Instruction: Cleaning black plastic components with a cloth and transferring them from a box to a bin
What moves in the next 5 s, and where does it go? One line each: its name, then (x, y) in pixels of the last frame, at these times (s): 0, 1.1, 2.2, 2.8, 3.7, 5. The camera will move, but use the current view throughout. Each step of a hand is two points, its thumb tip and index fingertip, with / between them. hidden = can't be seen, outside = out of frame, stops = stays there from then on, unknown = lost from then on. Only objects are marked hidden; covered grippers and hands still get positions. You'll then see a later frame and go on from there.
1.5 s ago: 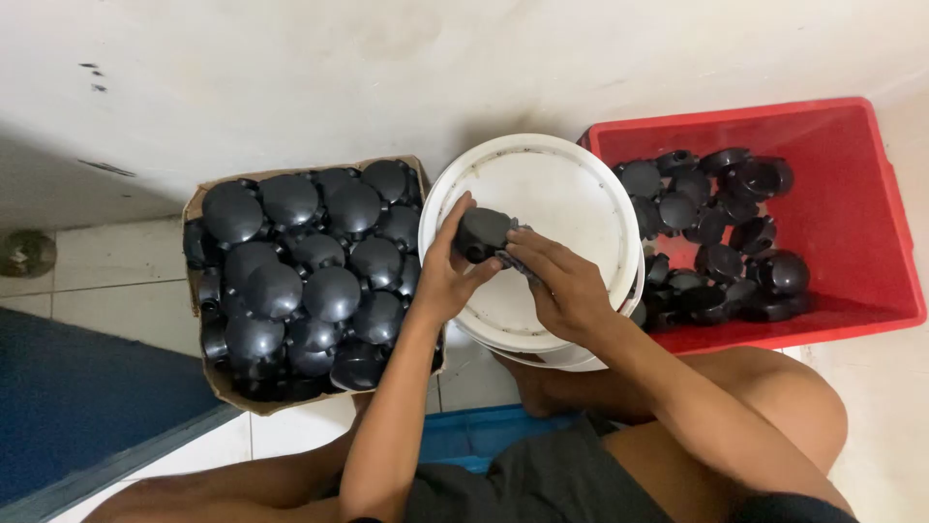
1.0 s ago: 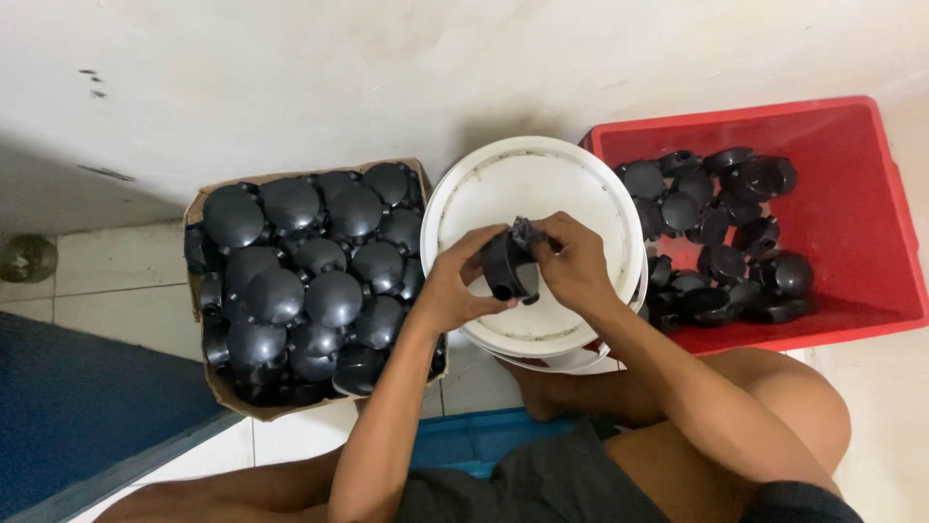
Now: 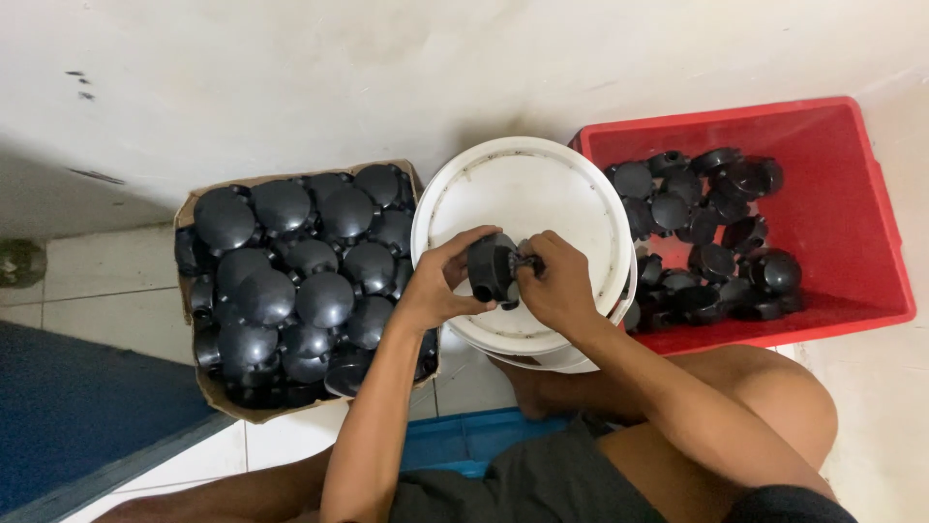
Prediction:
black round plastic component: (492, 269) (492, 269) (491, 252) (343, 307) (250, 403) (277, 400)
dark patterned cloth: (528, 263) (529, 265) (541, 238) stops
left hand: (501, 312)/(495, 229) (499, 310)/(493, 230) (497, 271)/(475, 217) (355, 277)/(360, 269) (253, 372)/(256, 386) (277, 385)/(260, 387)
right hand: (528, 266)/(525, 261) (529, 264)/(525, 262) (554, 254)/(527, 217) (415, 294)/(406, 282) (289, 372)/(280, 361) (314, 369)/(308, 360)

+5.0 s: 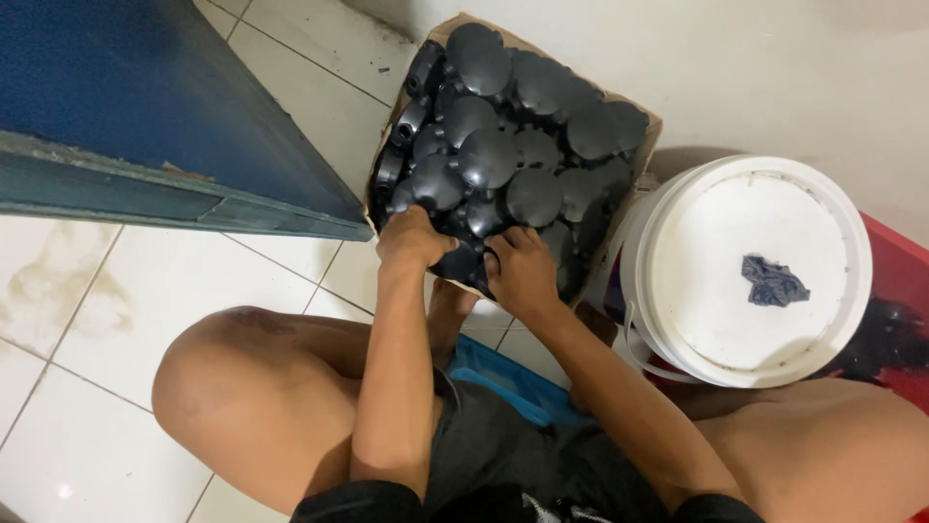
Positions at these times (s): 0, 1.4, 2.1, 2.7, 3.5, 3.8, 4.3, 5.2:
dark patterned cloth: (774, 282) (774, 282) (774, 282) (774, 282) (774, 282) (774, 282) (774, 282) (816, 273)
black round plastic component: hidden outside (843, 323) (797, 313) (909, 365) outside (914, 314) (769, 267)
left hand: (452, 247)/(425, 236) outside (821, 343)/(832, 307) (787, 337)/(803, 284) (902, 336)/(910, 327) outside (876, 350)/(892, 268) (725, 288)/(751, 231)
right hand: (488, 255)/(487, 244) outside (805, 359)/(807, 353) (781, 338)/(778, 334) (900, 397)/(912, 392) outside outside (828, 285)/(834, 279)

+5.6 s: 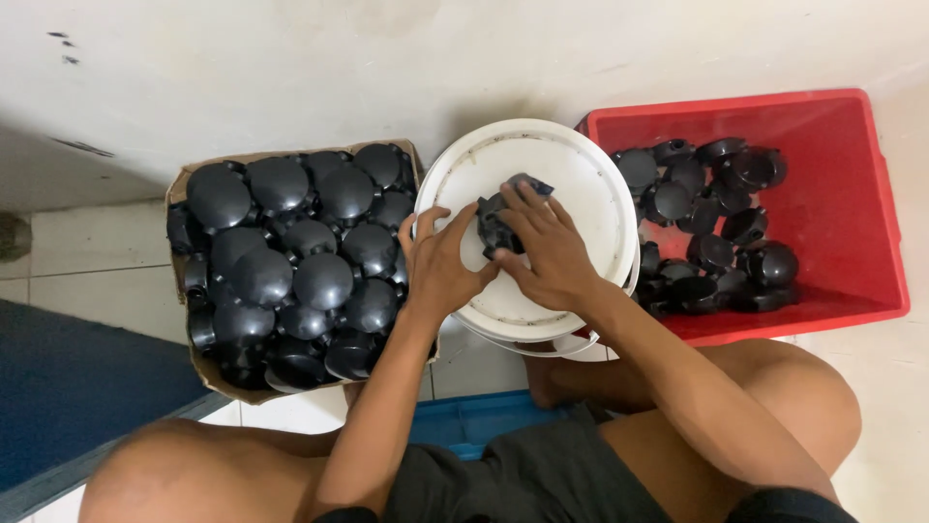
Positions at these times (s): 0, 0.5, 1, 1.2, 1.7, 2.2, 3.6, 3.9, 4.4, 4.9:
dark patterned cloth: (520, 200) (511, 199) (512, 209) (529, 200) (541, 206) (535, 217) (521, 199) (535, 207) (547, 214) (603, 202)
left hand: (493, 260)/(473, 206) (498, 260)/(466, 199) (497, 262)/(466, 199) (497, 265)/(471, 203) (498, 251)/(457, 201) (502, 262)/(478, 218) (516, 259)/(500, 221) (512, 259)/(492, 221) stops
right hand: (494, 251)/(498, 216) (487, 254)/(482, 208) (492, 288)/(479, 236) (518, 233)/(521, 188) (553, 230)/(535, 204) (552, 236)/(534, 213) (545, 239)/(512, 210) (555, 229)/(537, 190) (542, 221)/(543, 226) (626, 163)/(600, 177)

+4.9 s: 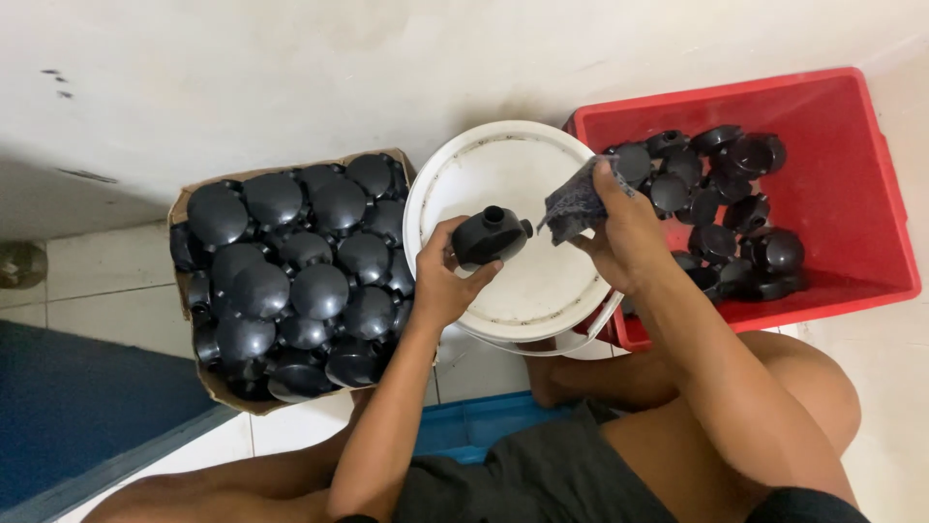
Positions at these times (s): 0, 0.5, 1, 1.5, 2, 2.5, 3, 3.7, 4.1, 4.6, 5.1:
dark patterned cloth: (581, 200) (497, 226) (501, 232) (546, 219) (551, 196) (538, 237) (530, 251) (569, 213) (541, 264) (531, 276) (524, 279)
black round plastic component: (488, 237) (471, 248) (469, 246) (474, 241) (476, 243) (472, 248) (473, 256) (482, 253) (484, 255) (479, 255) (477, 251)
left hand: (495, 265)/(473, 225) (499, 270)/(479, 228) (497, 266)/(480, 226) (491, 269)/(468, 226) (493, 275)/(471, 228) (484, 273)/(468, 229) (479, 270)/(479, 237) (475, 264)/(472, 216) (478, 267)/(475, 218) (471, 265)/(470, 219) (467, 263)/(466, 216)
right hand: (598, 161)/(577, 176) (512, 271)/(486, 216) (507, 256)/(496, 236) (554, 217)/(557, 221) (563, 200)/(570, 193) (545, 239)/(545, 225) (521, 269)/(497, 229) (587, 210)/(612, 150) (602, 191)/(592, 164) (548, 261)/(558, 265) (534, 262)/(543, 262)

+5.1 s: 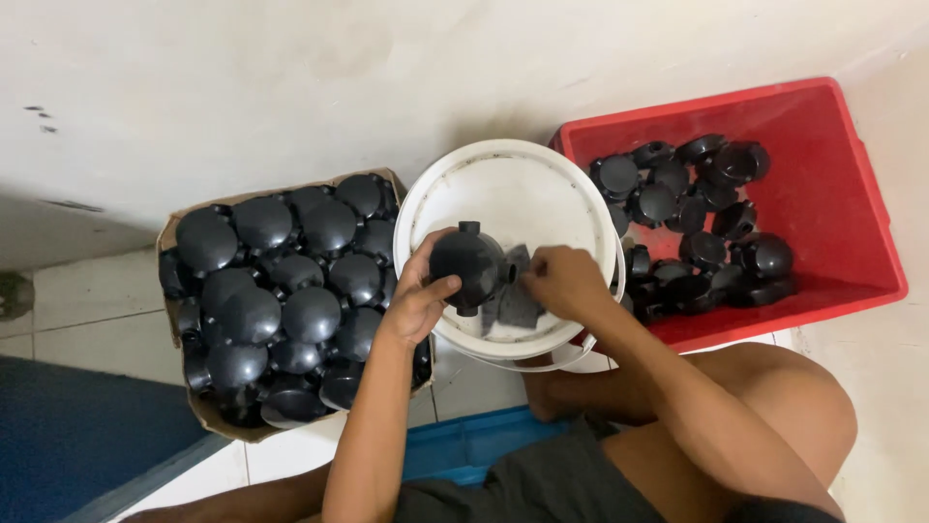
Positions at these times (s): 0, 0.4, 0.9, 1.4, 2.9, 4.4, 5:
dark patterned cloth: (515, 295) (526, 246) (526, 254) (503, 238) (525, 245) (521, 268) (498, 265)
black round plastic component: (467, 267) (464, 271) (467, 274) (489, 278) (483, 262) (459, 245) (468, 244)
left hand: (457, 280)/(455, 233) (453, 283)/(454, 234) (459, 289)/(456, 237) (500, 309)/(488, 254) (517, 288)/(490, 254) (459, 255)/(440, 221) (469, 250)/(461, 220)
right hand: (525, 276)/(534, 276) (529, 260)/(528, 263) (543, 234)/(550, 230) (535, 264)/(515, 215) (504, 256)/(501, 255) (530, 288)/(522, 303) (522, 288)/(500, 286)

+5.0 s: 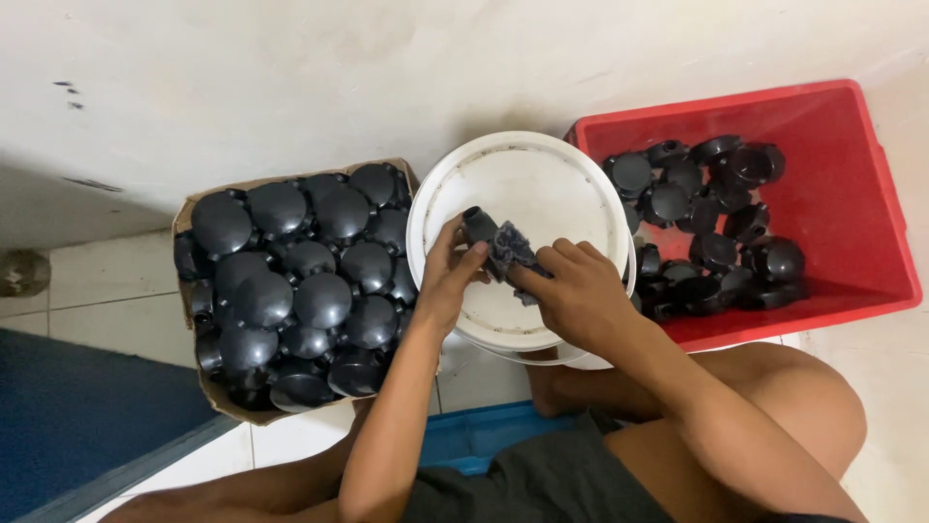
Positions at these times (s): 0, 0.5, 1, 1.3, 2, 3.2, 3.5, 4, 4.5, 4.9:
dark patterned cloth: (512, 256) (519, 251) (505, 251) (493, 258) (482, 265) (545, 257) stops
black round plastic component: (482, 235) (482, 232) (468, 257) (490, 269) (506, 259) (378, 270) (358, 323) (410, 357) stops
left hand: (483, 241)/(475, 212) (464, 231)/(485, 232) (430, 237)/(463, 205) (459, 248)/(502, 226) (462, 247)/(501, 235) (389, 252)/(357, 241) (351, 335)/(335, 291) (390, 345)/(397, 323) (382, 352)/(383, 343) (374, 356)/(375, 345)
right hand: (536, 280)/(514, 277) (538, 276)/(503, 246) (510, 301)/(496, 267) (483, 321)/(470, 253) (477, 344)/(464, 275) (379, 331)/(381, 264) (388, 340)/(396, 305) (435, 372)/(443, 342) (420, 369)/(433, 340) (415, 371)/(426, 338)

